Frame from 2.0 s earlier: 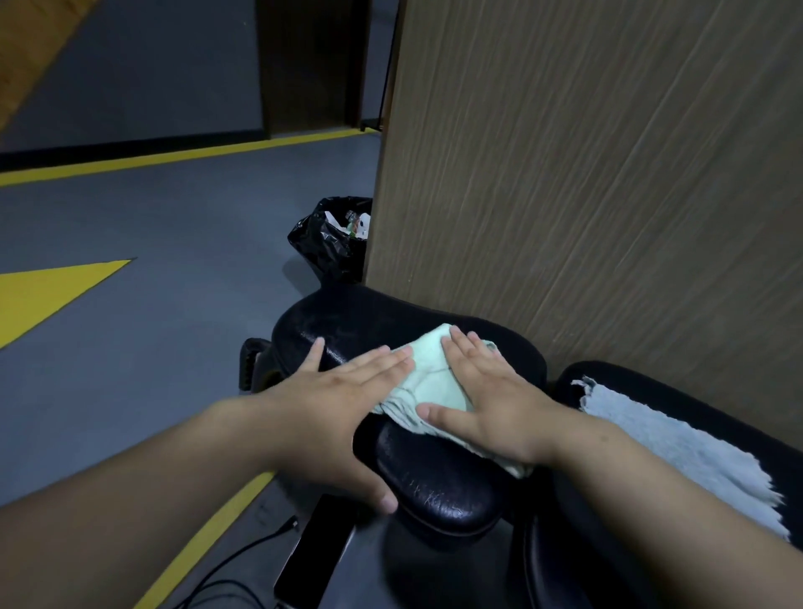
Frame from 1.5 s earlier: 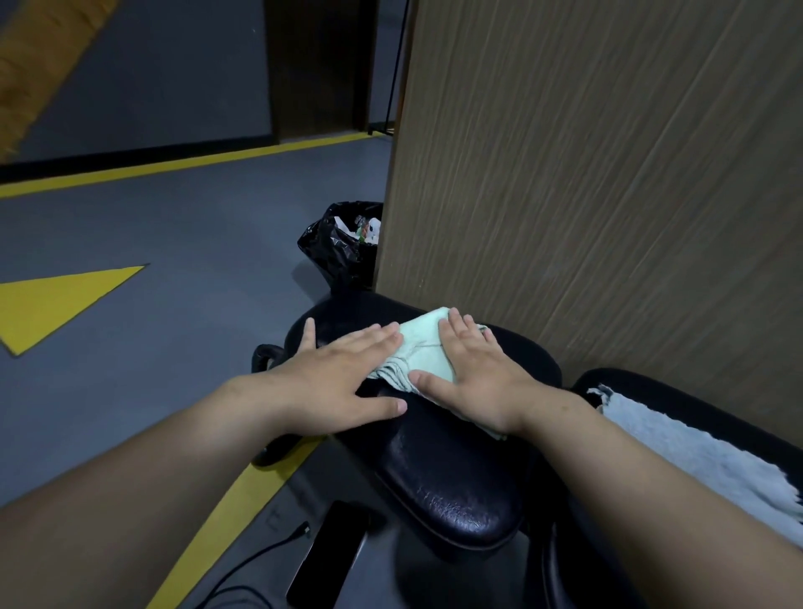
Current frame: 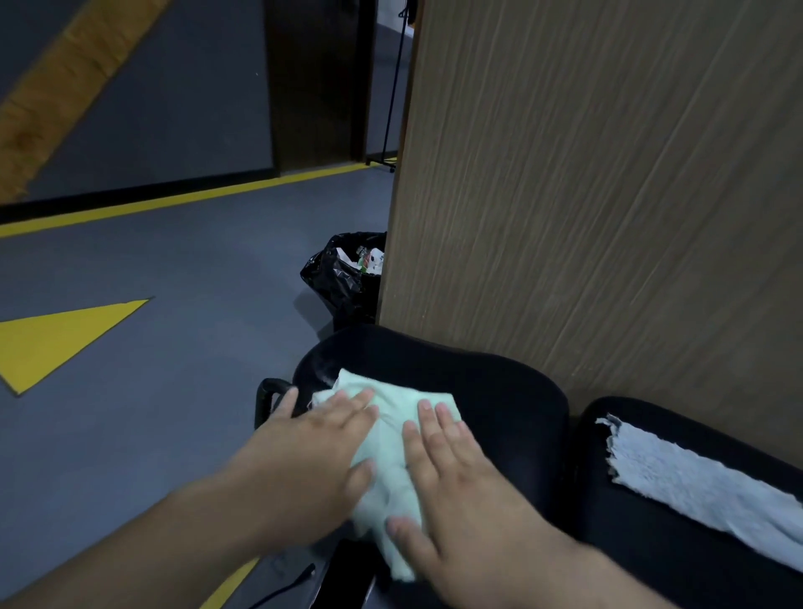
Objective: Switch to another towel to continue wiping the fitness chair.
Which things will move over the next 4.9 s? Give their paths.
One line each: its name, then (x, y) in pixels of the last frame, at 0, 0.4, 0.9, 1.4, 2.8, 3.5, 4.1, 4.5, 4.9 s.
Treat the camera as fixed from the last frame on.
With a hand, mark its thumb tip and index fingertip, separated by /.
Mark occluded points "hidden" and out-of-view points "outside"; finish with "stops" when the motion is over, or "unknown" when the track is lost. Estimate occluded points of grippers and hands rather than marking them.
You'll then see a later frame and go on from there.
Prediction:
mint green towel: (389, 452) (372, 402) (396, 357) (480, 377) (526, 383) (481, 548) (437, 508) (361, 453) (342, 410)
left hand: (380, 456)/(381, 390) (367, 392)/(359, 345) (382, 338)/(373, 310) (472, 351)/(453, 350) (424, 426)/(400, 370) (367, 419)/(370, 372) (319, 391)/(312, 339) (304, 385)/(306, 352) (310, 379)/(299, 343)
right hand: (391, 516)/(415, 440) (358, 420)/(390, 353) (379, 352)/(404, 326) (469, 365)/(493, 351) (505, 377)/(519, 349) (470, 564)/(450, 491) (397, 520)/(434, 450) (324, 430)/(351, 359) (310, 406)/(328, 339)

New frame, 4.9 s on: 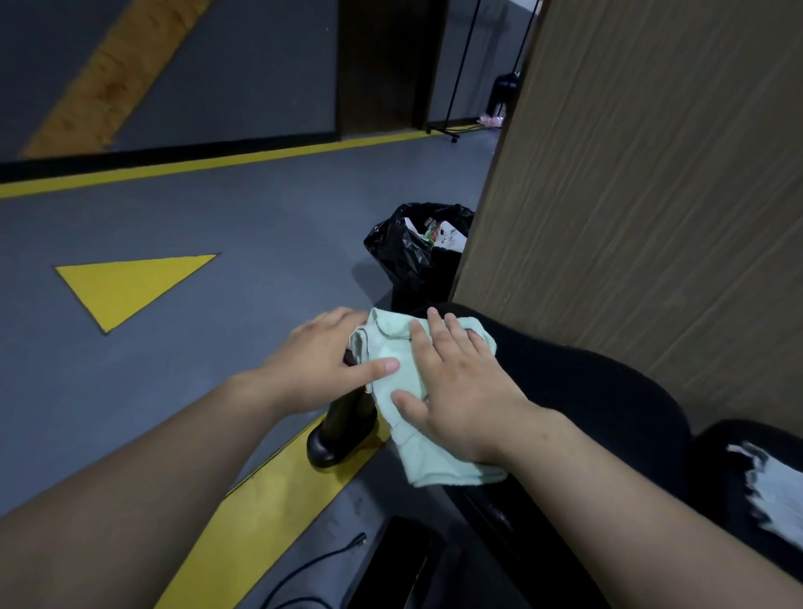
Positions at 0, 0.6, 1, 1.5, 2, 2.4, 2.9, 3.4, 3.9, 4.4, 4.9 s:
mint green towel: (429, 396) (423, 369) (425, 333) (465, 428) (432, 356) (463, 352) (592, 387) (612, 513) (592, 455) (639, 494) (681, 473)
gray-blue frayed cloth strip: (778, 496) (778, 496) (778, 496) (778, 496) (778, 496) (778, 496) (778, 496) (778, 496) (778, 496) outside outside
left hand: (399, 358)/(382, 317) (381, 329)/(358, 280) (394, 316)/(389, 300) (400, 340)/(404, 311) (390, 335)/(379, 304) (406, 331)/(395, 299) (446, 381)/(417, 318) (456, 357)/(418, 326) (564, 408)/(556, 388) (651, 391)/(614, 395) outside/(781, 437)
right hand: (398, 387)/(416, 316) (390, 359)/(411, 299) (403, 306)/(415, 308) (428, 426)/(448, 338) (392, 345)/(424, 292) (436, 339)/(461, 297) (559, 355)/(592, 338) (555, 458)/(621, 409) (541, 412)/(583, 371) outside outside

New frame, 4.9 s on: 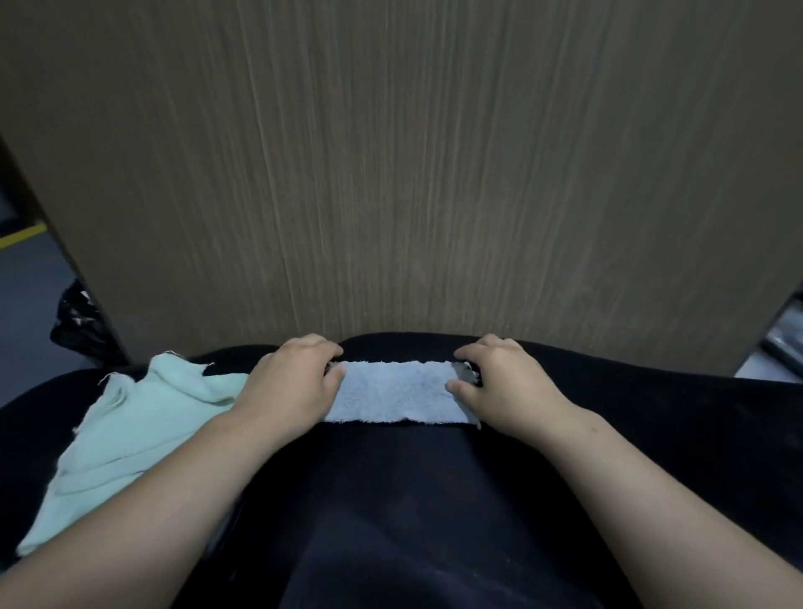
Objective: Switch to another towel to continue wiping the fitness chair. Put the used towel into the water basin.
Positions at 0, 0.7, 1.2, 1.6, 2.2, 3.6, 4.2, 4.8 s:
gray-blue frayed cloth strip: (399, 392) (414, 395) (471, 410) (638, 472) outside outside outside outside
left hand: (343, 358)/(341, 345) (342, 381)/(342, 378) (389, 370)/(404, 371) (500, 410)/(532, 415) outside outside outside outside
right hand: (447, 380)/(455, 347) (474, 377)/(477, 368) (546, 357)/(539, 359) (730, 399)/(706, 395) outside outside outside outside

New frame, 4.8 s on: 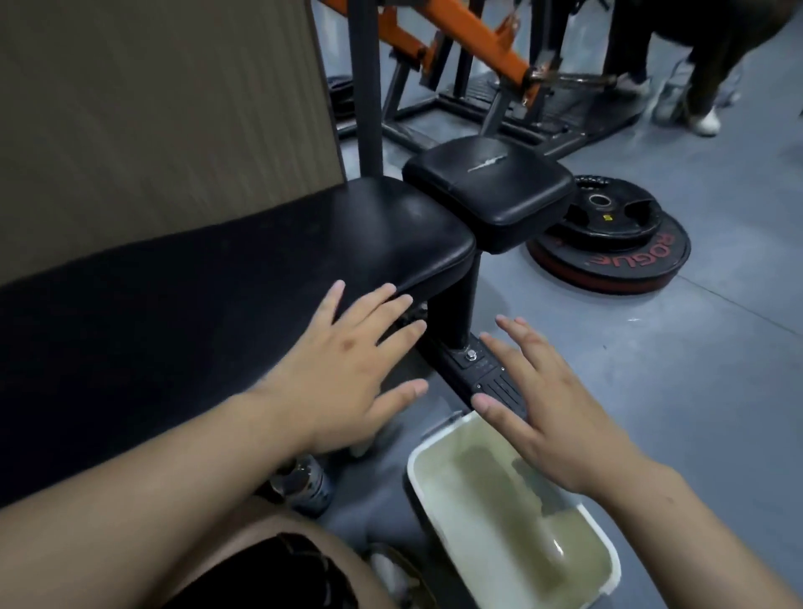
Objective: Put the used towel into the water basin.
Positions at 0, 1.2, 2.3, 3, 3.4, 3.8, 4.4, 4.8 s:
left hand: (422, 379)/(413, 323) outside outside outside outside outside outside outside
right hand: (479, 394)/(482, 331) outside outside outside outside outside outside outside

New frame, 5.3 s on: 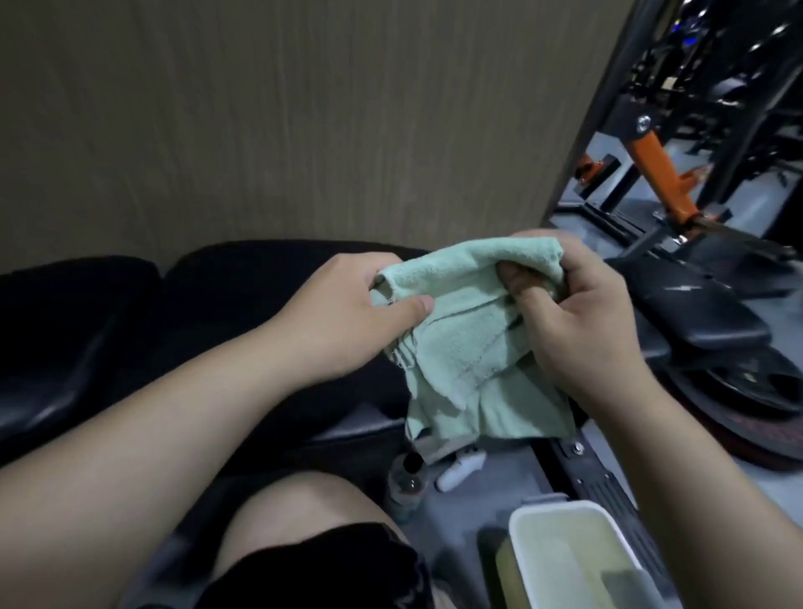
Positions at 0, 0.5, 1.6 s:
mint green towel: (477, 342) (654, 525) outside
left hand: (433, 296)/(413, 309) (602, 466)/(585, 469) (520, 594)/(506, 592)
right hand: (509, 264)/(501, 248) (677, 460)/(669, 445) (554, 588)/(565, 583)

